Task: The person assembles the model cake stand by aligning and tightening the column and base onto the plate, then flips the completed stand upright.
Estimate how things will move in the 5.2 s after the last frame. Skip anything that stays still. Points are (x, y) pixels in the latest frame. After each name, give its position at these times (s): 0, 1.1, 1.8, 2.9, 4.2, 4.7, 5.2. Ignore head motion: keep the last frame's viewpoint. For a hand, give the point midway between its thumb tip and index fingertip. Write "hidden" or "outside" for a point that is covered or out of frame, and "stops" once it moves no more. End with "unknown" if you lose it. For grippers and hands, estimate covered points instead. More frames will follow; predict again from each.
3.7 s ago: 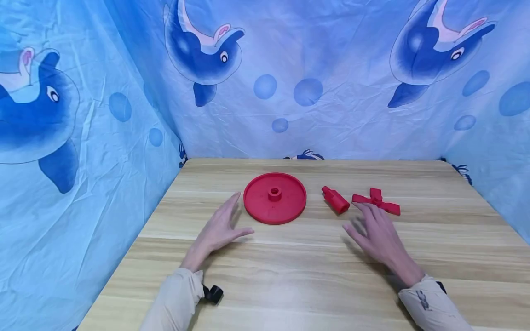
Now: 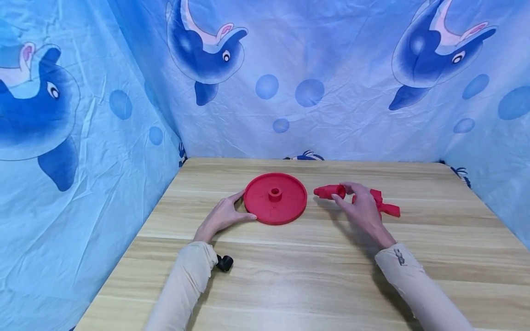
red cylindrical column: (330, 192) (298, 188) (289, 186) (276, 184) stops
right hand: (334, 192) (299, 185) (288, 184) (271, 176) stops

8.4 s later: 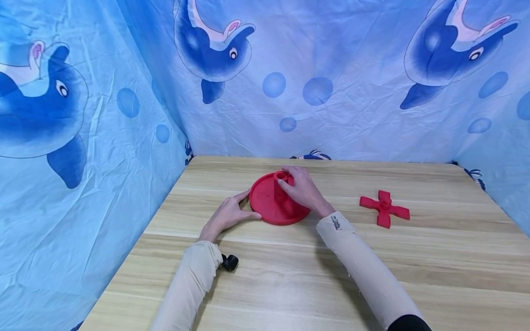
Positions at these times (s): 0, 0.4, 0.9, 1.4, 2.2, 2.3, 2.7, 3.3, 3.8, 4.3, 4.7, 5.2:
right hand: (276, 176) (276, 176) (276, 176) (275, 177) (275, 176) (275, 176) (275, 177) (276, 177) (288, 180) (305, 181) (322, 183) (341, 186)

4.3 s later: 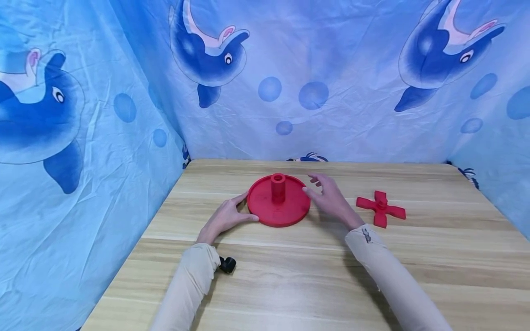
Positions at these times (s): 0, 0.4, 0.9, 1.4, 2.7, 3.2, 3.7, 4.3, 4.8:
red cross-shaped base: (381, 208) (381, 208) (381, 208) (381, 208) (381, 208) (381, 208) (381, 208) (386, 196) (385, 195)
right hand: (302, 183) (318, 185) (337, 188) (355, 192) (394, 189) (399, 199) (399, 203) stops

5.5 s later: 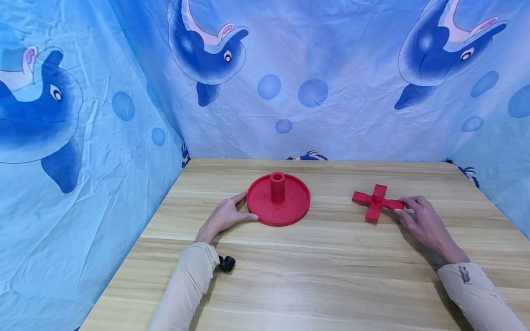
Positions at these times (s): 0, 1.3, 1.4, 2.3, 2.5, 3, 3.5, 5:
red cross-shaped base: (377, 201) (351, 190) (350, 189) (335, 184) (332, 183) (324, 181) (314, 178) (285, 169)
right hand: (396, 209) (370, 196) (368, 196) (352, 189) (350, 188) (341, 186) (330, 183) (298, 181)

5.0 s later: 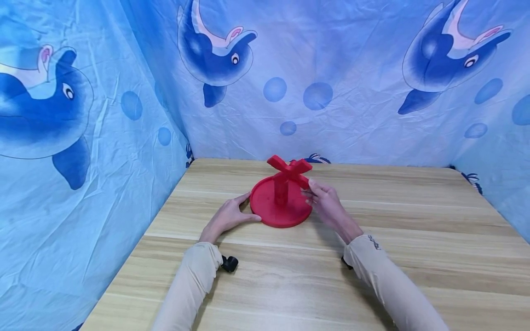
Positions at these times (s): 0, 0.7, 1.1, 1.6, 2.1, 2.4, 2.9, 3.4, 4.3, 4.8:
right hand: (303, 183) (291, 187) (289, 184) (287, 184) (285, 187) (292, 186) (299, 174) (299, 176) (296, 180) (293, 188)

